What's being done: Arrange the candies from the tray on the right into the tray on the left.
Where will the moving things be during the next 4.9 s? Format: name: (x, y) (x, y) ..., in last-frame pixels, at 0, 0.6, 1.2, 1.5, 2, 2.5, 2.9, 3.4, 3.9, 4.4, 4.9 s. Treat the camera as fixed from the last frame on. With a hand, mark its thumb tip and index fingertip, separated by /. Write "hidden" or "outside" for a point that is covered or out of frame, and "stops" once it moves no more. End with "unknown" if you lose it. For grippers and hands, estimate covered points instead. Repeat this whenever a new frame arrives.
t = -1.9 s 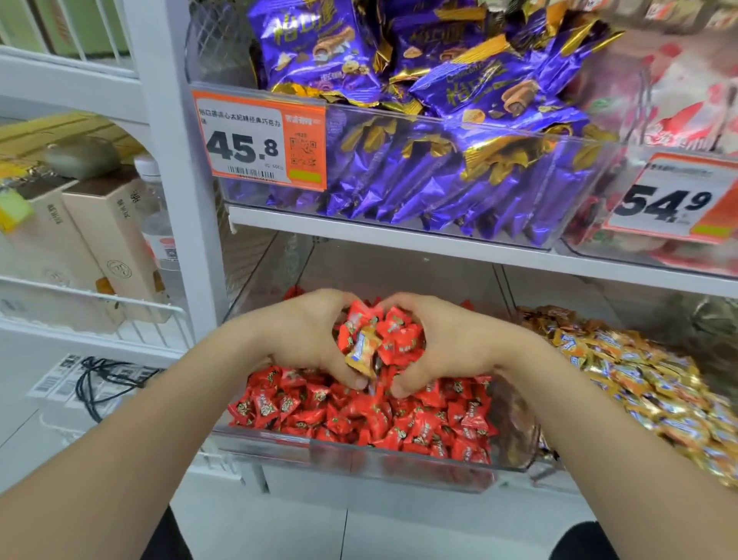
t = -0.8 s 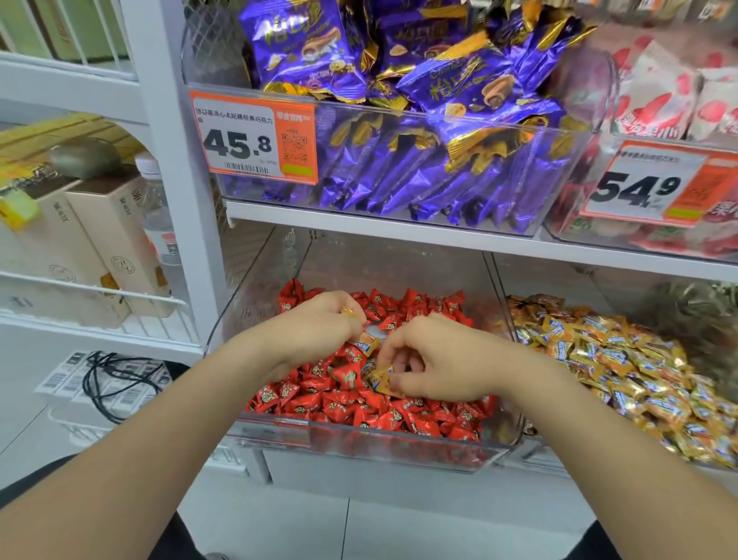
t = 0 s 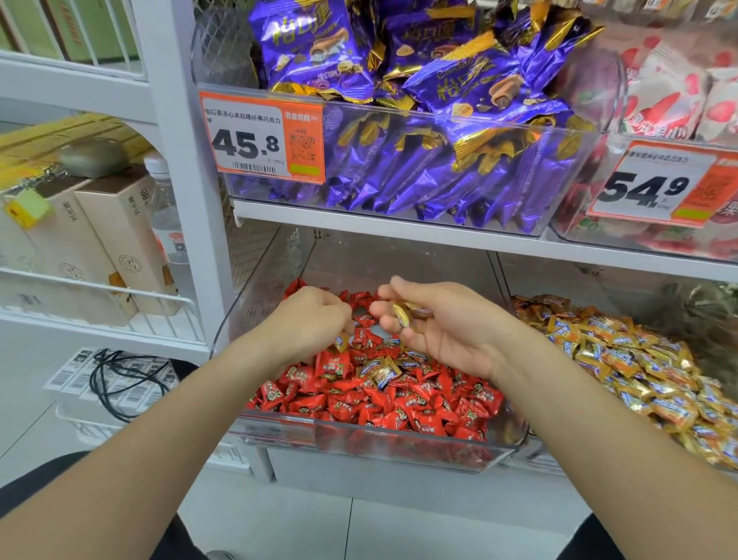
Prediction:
handful of gold-wrapped candies: (404, 313) (382, 376) (388, 343) (434, 327) (434, 348) (425, 346) (414, 341) (407, 346) (432, 304) (425, 298) (382, 314)
handful of gold-wrapped candies: (343, 339) (328, 350) (340, 311) hidden hidden hidden hidden (350, 321) (373, 354) (369, 306) (356, 311)
left hand: (344, 313)/(354, 331) (343, 367)/(337, 349) (354, 316)/(324, 332) (365, 313)/(363, 326) (383, 381)/(397, 345) (375, 362)/(356, 355) (379, 346)/(364, 340) (388, 340)/(364, 333) (374, 365)/(371, 360) (376, 303)/(363, 322) (340, 268)/(332, 309)
right hand: (389, 285)/(378, 297) (377, 383)/(353, 361) (388, 336)/(393, 354) (419, 291)/(443, 330) (406, 381)/(419, 353) (399, 367)/(408, 360) (402, 315)/(438, 336) (380, 376)/(387, 358) (403, 303)/(428, 325) (395, 291)/(401, 320) (369, 324)/(370, 323)

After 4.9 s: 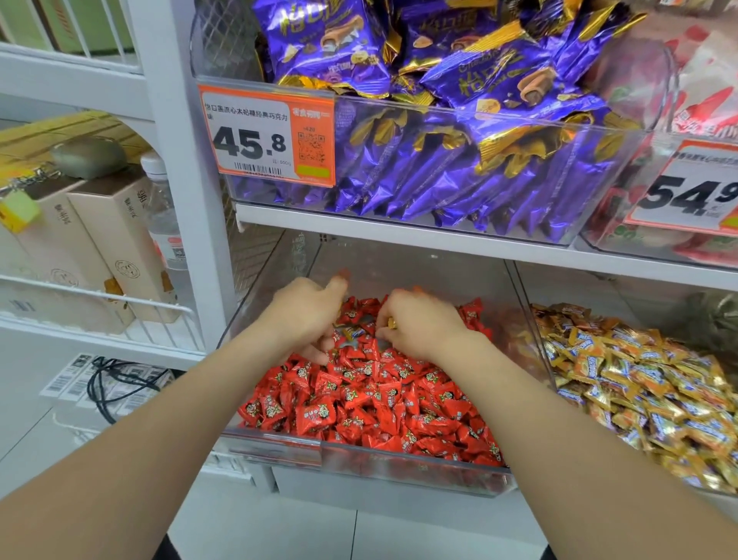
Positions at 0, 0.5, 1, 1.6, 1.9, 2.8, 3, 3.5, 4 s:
handful of gold-wrapped candies: (391, 323) (386, 319) (378, 311) (367, 322) (362, 327) (363, 337) (384, 327) (376, 339) (375, 332)
handful of gold-wrapped candies: (365, 320) (353, 323) (343, 326) hidden hidden (337, 322) (330, 311) (334, 354) hidden
left hand: (348, 275)/(339, 319) (328, 309)/(327, 315) (340, 331)/(327, 326) (313, 334)/(311, 322) (332, 339)/(342, 326) (339, 307)/(339, 306) (343, 308)/(327, 329) (333, 367)/(341, 351) (332, 361)/(334, 347)
right hand: (378, 333)/(379, 332) (378, 333)/(387, 329) (363, 320)/(371, 325) (344, 332)/(340, 314) (354, 336)/(363, 321) (345, 366)/(351, 360) (384, 353)/(374, 336) (368, 379)/(373, 356) (365, 340)/(386, 340)

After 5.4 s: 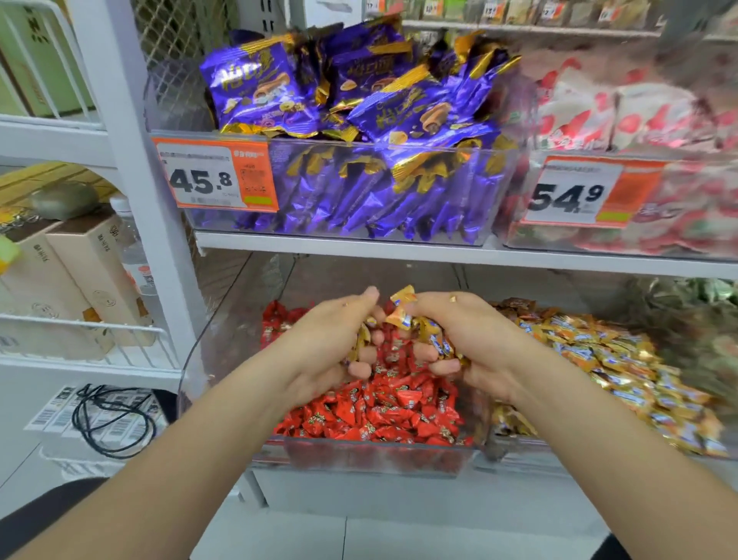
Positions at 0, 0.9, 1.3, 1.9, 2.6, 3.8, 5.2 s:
left hand: (378, 294)/(382, 319) (575, 359)/(551, 325) (401, 338)/(381, 340) (291, 353)/(297, 332) (306, 364)/(315, 354) (302, 372)/(333, 361) (349, 361)/(341, 355)
right hand: (401, 315)/(395, 320) (586, 331)/(587, 305) (457, 339)/(439, 337) (363, 346)/(343, 342) (329, 377)/(324, 347) (357, 306)/(363, 304) (369, 310)/(383, 332)

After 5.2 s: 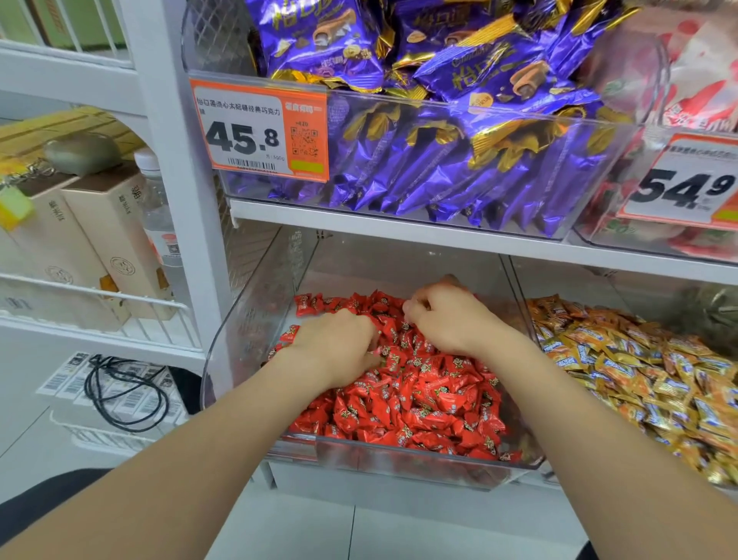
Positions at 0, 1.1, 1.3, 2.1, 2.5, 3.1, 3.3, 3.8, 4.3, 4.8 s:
small bunch of gold-wrapped candies: hidden (362, 344) hidden hidden hidden hidden hidden hidden (331, 334) hidden
left hand: (380, 353)/(370, 346) (369, 350)/(359, 349) (337, 330)/(334, 344) (315, 349)/(326, 343) (324, 352)/(332, 370) (304, 335)/(311, 328) (291, 346)/(306, 333) (322, 338)/(311, 333) (335, 308)/(329, 316) (317, 367)/(290, 372)
right hand: (406, 301)/(419, 326) (393, 373)/(388, 355) (396, 368)/(398, 364) (384, 321)/(391, 324) (400, 313)/(400, 335) (330, 358)/(370, 371) (383, 375)/(402, 373) (339, 358)/(335, 344) (347, 312)/(371, 342) (336, 371)/(339, 376)

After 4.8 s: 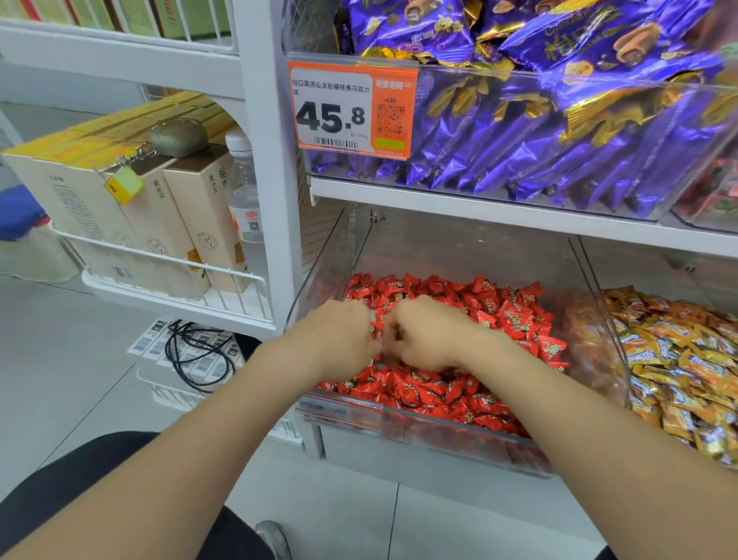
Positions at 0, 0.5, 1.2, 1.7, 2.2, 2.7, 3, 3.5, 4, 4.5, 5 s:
small bunch of gold-wrapped candies: hidden hidden hidden hidden hidden hidden hidden hidden (460, 295) (580, 325) hidden
small bunch of gold-wrapped candies: hidden (449, 319) (458, 337) (466, 326) (456, 335) (446, 343) (440, 348) (402, 367) (483, 316) (731, 311) hidden
left hand: (379, 343)/(355, 346) (398, 366)/(395, 323) (357, 327)/(373, 319) (370, 348)/(380, 328) (403, 359)/(405, 347) (416, 384)/(408, 348) (393, 348)/(380, 340) (401, 297)/(371, 316) (466, 296)/(461, 315) (632, 329)/(602, 349) (707, 375)/(682, 339)
right hand: (395, 349)/(398, 354) (410, 335)/(439, 336) (457, 352)/(478, 344) (429, 329)/(449, 350) (426, 349)/(451, 343) (435, 322)/(439, 326) (414, 359)/(411, 363) (396, 383)/(406, 372) (478, 279)/(475, 297) (675, 291)/(668, 320) outside

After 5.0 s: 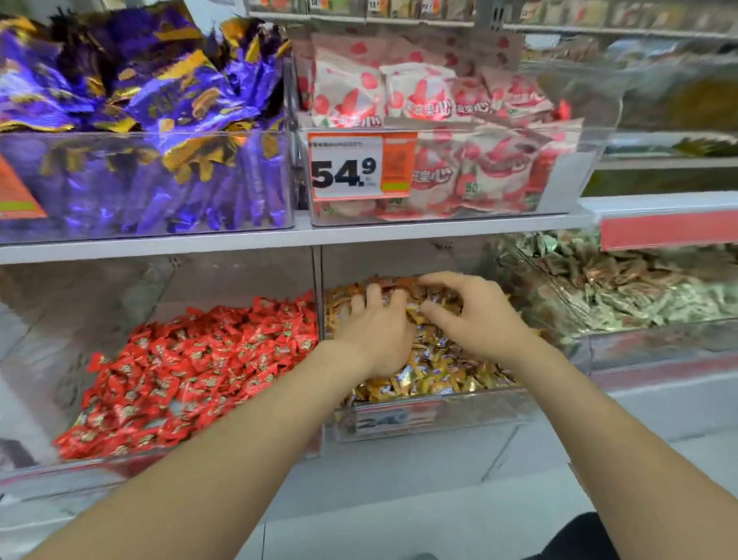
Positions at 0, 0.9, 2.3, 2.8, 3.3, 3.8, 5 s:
gold-wrapped candy: hidden hidden hidden (181, 420) (181, 397) (198, 350) hidden
left hand: (407, 328)/(396, 306) (171, 446)/(134, 423) (165, 445)/(154, 418) (182, 444)/(167, 421) (106, 387)/(124, 404) (140, 449)/(155, 412) (159, 422)/(128, 403)
right hand: (425, 304)/(421, 280) (248, 440)/(184, 383) (219, 371)/(222, 369) (189, 435)/(169, 416) (192, 391)/(176, 387) (197, 357)/(179, 347) (196, 374)/(150, 374)

